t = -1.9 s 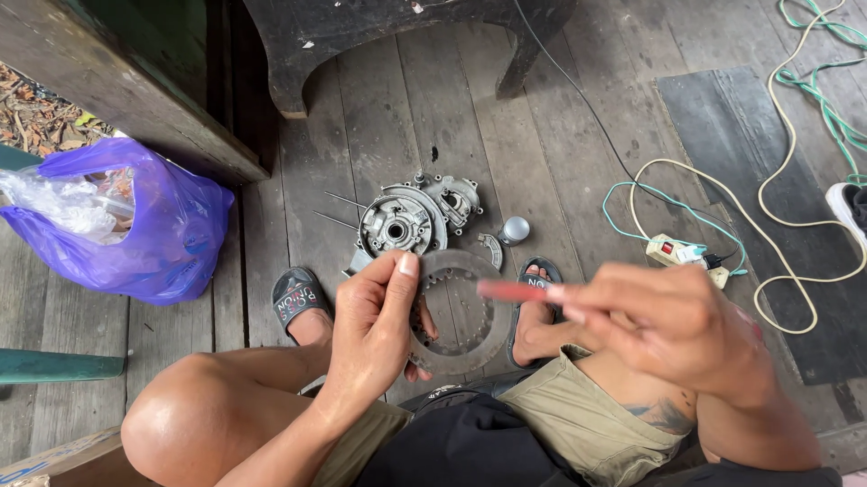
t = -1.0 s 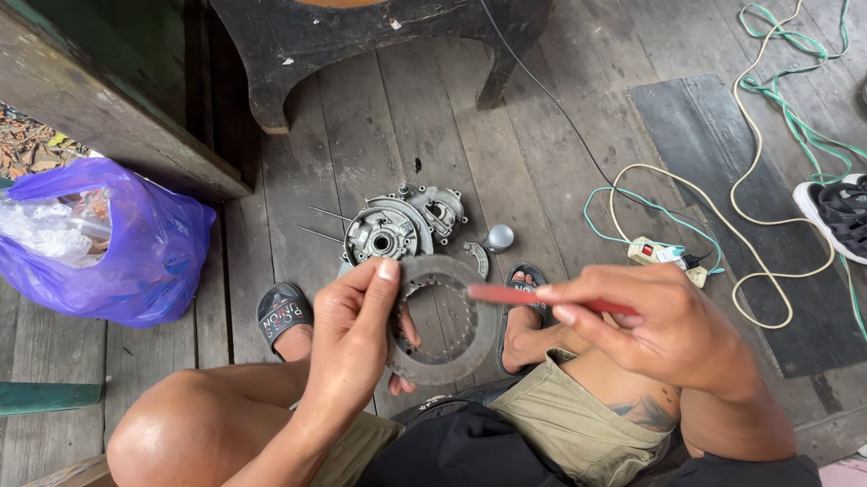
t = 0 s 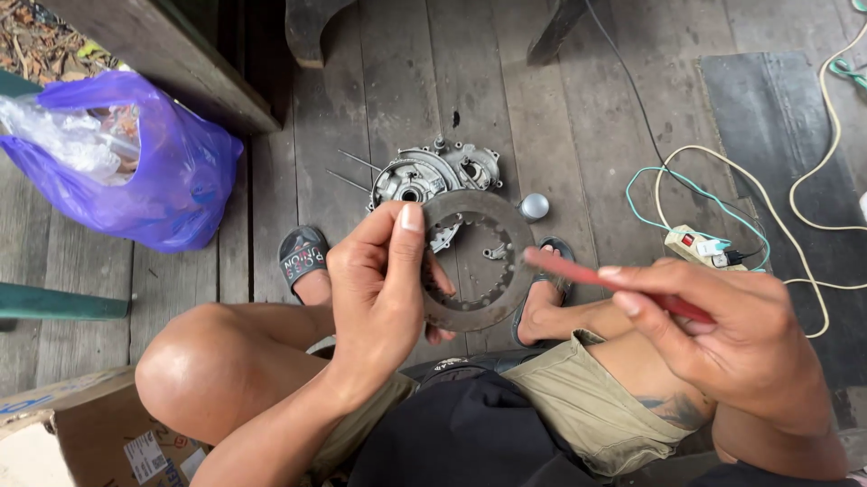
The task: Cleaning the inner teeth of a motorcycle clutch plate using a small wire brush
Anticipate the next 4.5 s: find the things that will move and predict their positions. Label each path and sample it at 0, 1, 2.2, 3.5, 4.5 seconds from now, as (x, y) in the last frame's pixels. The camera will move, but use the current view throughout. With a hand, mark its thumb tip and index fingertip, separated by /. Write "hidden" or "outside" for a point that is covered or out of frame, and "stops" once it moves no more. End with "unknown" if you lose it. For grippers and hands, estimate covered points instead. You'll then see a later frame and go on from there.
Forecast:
toothed metal clutch plate ring: (469, 260) (482, 244) (505, 240) (486, 229) (488, 222)
small red-handled wire brush: (610, 281) (626, 276) (633, 284) (618, 289) (640, 270)
left hand: (412, 214)/(440, 232) (433, 211)/(454, 211) (471, 233)/(468, 211) (447, 202)/(450, 183) (437, 189)/(451, 172)
right hand: (626, 306)/(617, 275) (638, 301)/(634, 275) (637, 310)/(638, 280) (627, 310)/(620, 289) (643, 291)/(649, 268)

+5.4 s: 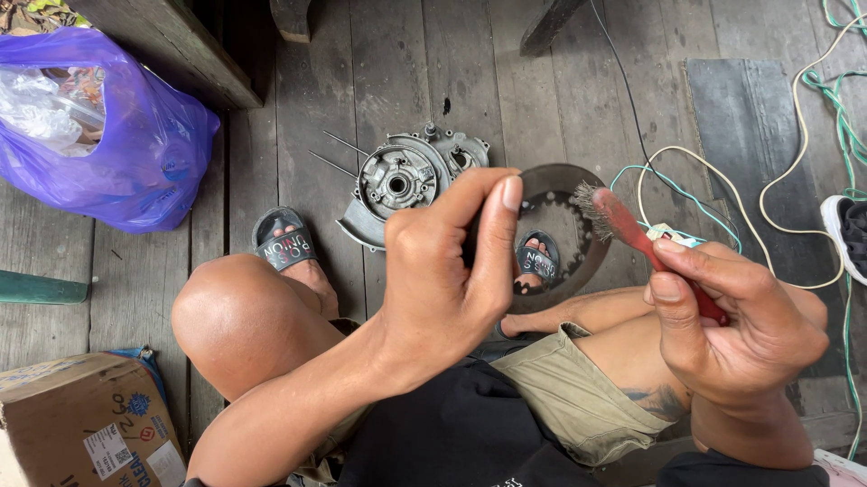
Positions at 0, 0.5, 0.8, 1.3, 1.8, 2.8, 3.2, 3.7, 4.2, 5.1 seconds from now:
toothed metal clutch plate ring: (543, 241) (548, 243) (539, 231) (528, 219) (505, 205) (534, 229) (537, 238) (493, 176) (524, 222) (486, 179)
small red-handled wire brush: (650, 250) (643, 246) (641, 247) (638, 254) (629, 264) (662, 239) (662, 244) (622, 268) (648, 228) (610, 277)
left hand: (509, 193)/(526, 192) (509, 190)/(530, 197) (492, 180)/(515, 188) (471, 167)/(504, 166) (444, 156)/(480, 155) (477, 167)/(511, 183) (482, 174)/(517, 184) (410, 119)/(453, 154) (468, 151)/(501, 182) (407, 117)/(451, 166)
right hand: (656, 269)/(681, 252) (646, 267)/(661, 253) (642, 268)/(656, 251) (643, 274)/(653, 259) (633, 284)/(638, 265) (666, 258)/(671, 240) (666, 261)/(674, 243) (636, 284)/(630, 267) (651, 249)/(657, 227) (627, 302)/(616, 281)

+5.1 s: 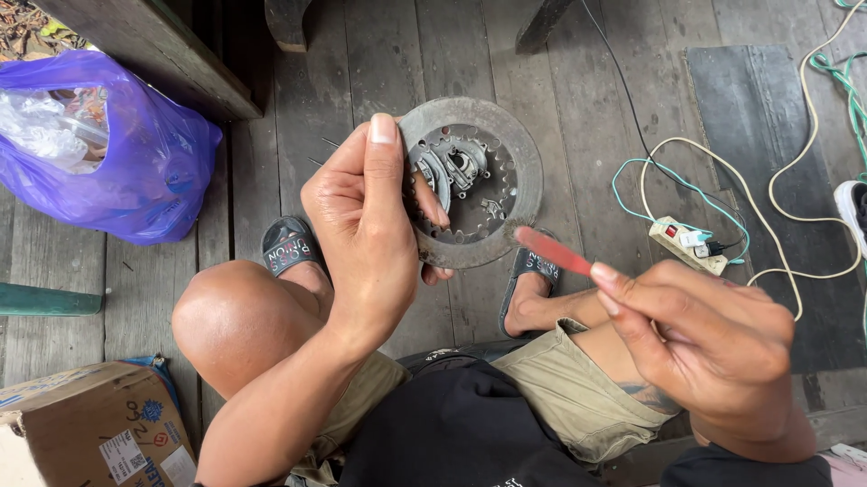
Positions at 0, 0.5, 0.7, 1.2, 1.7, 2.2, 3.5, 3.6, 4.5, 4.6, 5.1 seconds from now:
toothed metal clutch plate ring: (461, 183) (463, 187) (457, 179) (459, 175) (505, 184) (535, 198) (514, 252) (520, 258) (541, 319) (537, 313) (528, 299)
small red-handled wire brush: (596, 273) (610, 249) (600, 261) (591, 268) (635, 200) (661, 181) (642, 218) (636, 219) (584, 250) (558, 268) (575, 248)
left hand: (377, 127)/(426, 172) (382, 131)/(430, 169) (369, 130)/(421, 172) (371, 135)/(422, 142) (428, 175)/(451, 165) (479, 222)/(493, 189) (476, 216)/(567, 185) (492, 232)/(586, 192) (516, 279)/(596, 265) (507, 273)/(593, 263) (501, 256)/(580, 251)
right hand: (614, 298)/(601, 277) (621, 265)/(619, 249) (614, 282)/(613, 269) (616, 294)/(616, 304) (596, 274)/(583, 246) (622, 233)/(623, 231) (656, 235)/(659, 218) (638, 235)/(643, 209) (580, 258)/(597, 243) (554, 275)/(559, 258) (572, 244)/(586, 238)

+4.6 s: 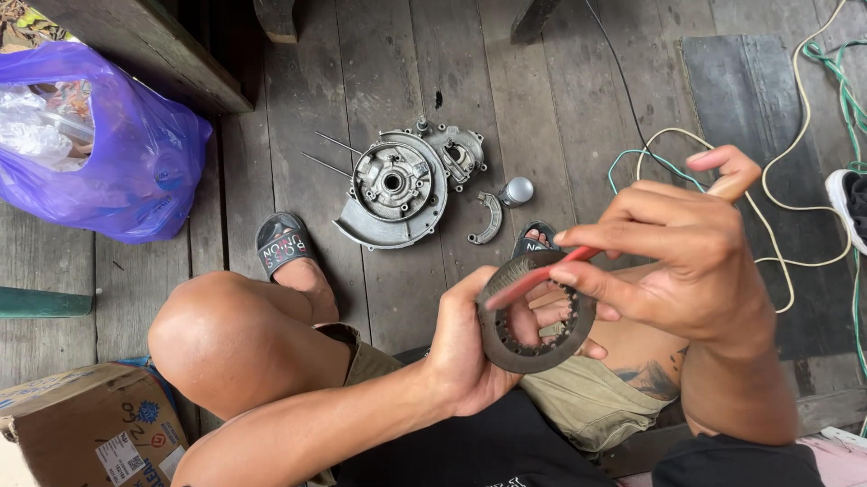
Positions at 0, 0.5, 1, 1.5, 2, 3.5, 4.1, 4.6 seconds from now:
toothed metal clutch plate ring: (536, 311) (528, 297) (512, 289) (519, 286) (515, 284) (465, 242) (457, 241) (429, 223)
small red-handled wire brush: (558, 266) (575, 246) (577, 224) (566, 253) (554, 261) (608, 241) (610, 267) (589, 250)
left hand: (507, 272)/(592, 261) (501, 254)/(580, 249) (486, 246)/(561, 234) (493, 241)/(558, 237) (494, 248)/(546, 253) (391, 186)/(484, 160) (388, 187)/(471, 156) (346, 180)/(430, 134)
right hand: (554, 273)/(559, 256) (572, 241)/(586, 236) (576, 228)/(587, 211) (556, 262)/(558, 229) (551, 265)/(560, 244) (630, 260)/(623, 233) (639, 287)/(617, 260) (613, 267)/(596, 240)

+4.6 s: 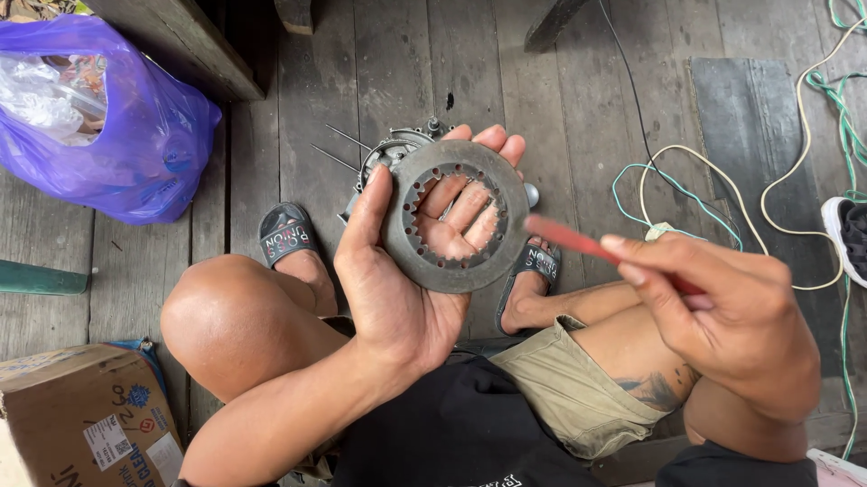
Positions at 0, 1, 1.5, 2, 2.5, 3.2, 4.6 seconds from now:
toothed metal clutch plate ring: (455, 216) (465, 225) (463, 220) (466, 225) (472, 231) (513, 264) (495, 235)
small red-handled wire brush: (610, 254) (600, 241) (586, 251) (594, 269) (607, 247) (666, 267) (599, 220)
left hand: (377, 167)/(462, 129) (380, 177)/(480, 135) (381, 172)/(484, 132) (399, 171)/(487, 139) (397, 173)/(496, 139) (457, 200)/(571, 182) (443, 188)/(529, 155)
right hand: (632, 273)/(618, 245) (619, 260)/(610, 233) (602, 268)/(593, 241) (615, 289)/(607, 265) (626, 268)/(619, 244) (717, 275)/(720, 238) (621, 214)/(622, 205)

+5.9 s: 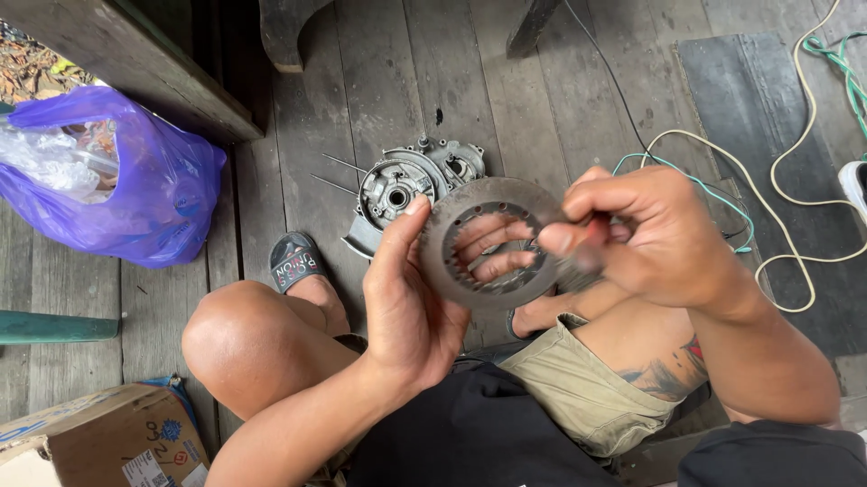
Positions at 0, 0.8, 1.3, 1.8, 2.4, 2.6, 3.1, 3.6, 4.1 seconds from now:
toothed metal clutch plate ring: (494, 245) (510, 213) (492, 303) (485, 314) (467, 297) (459, 290) (459, 278) stops
small red-handled wire brush: (592, 239) (583, 231) (606, 243) (579, 292) (559, 333) (574, 289) (577, 308) (585, 285) (601, 279)
left hand: (414, 203)/(498, 215) (436, 197)/(497, 206) (436, 246)/(472, 300) (442, 258)/(469, 313) (406, 248)/(447, 293) (393, 245)/(441, 281) (394, 246)/(442, 272) (384, 247)/(436, 270) (391, 242)/(442, 269)
right hand: (552, 246)/(571, 240) (571, 276)/(595, 251) (619, 252)/(624, 235) (602, 303)/(603, 271) (578, 337)/(574, 311) (593, 303)/(600, 274) (597, 319)/(599, 296) (596, 298)/(604, 270) (608, 292)/(614, 256)

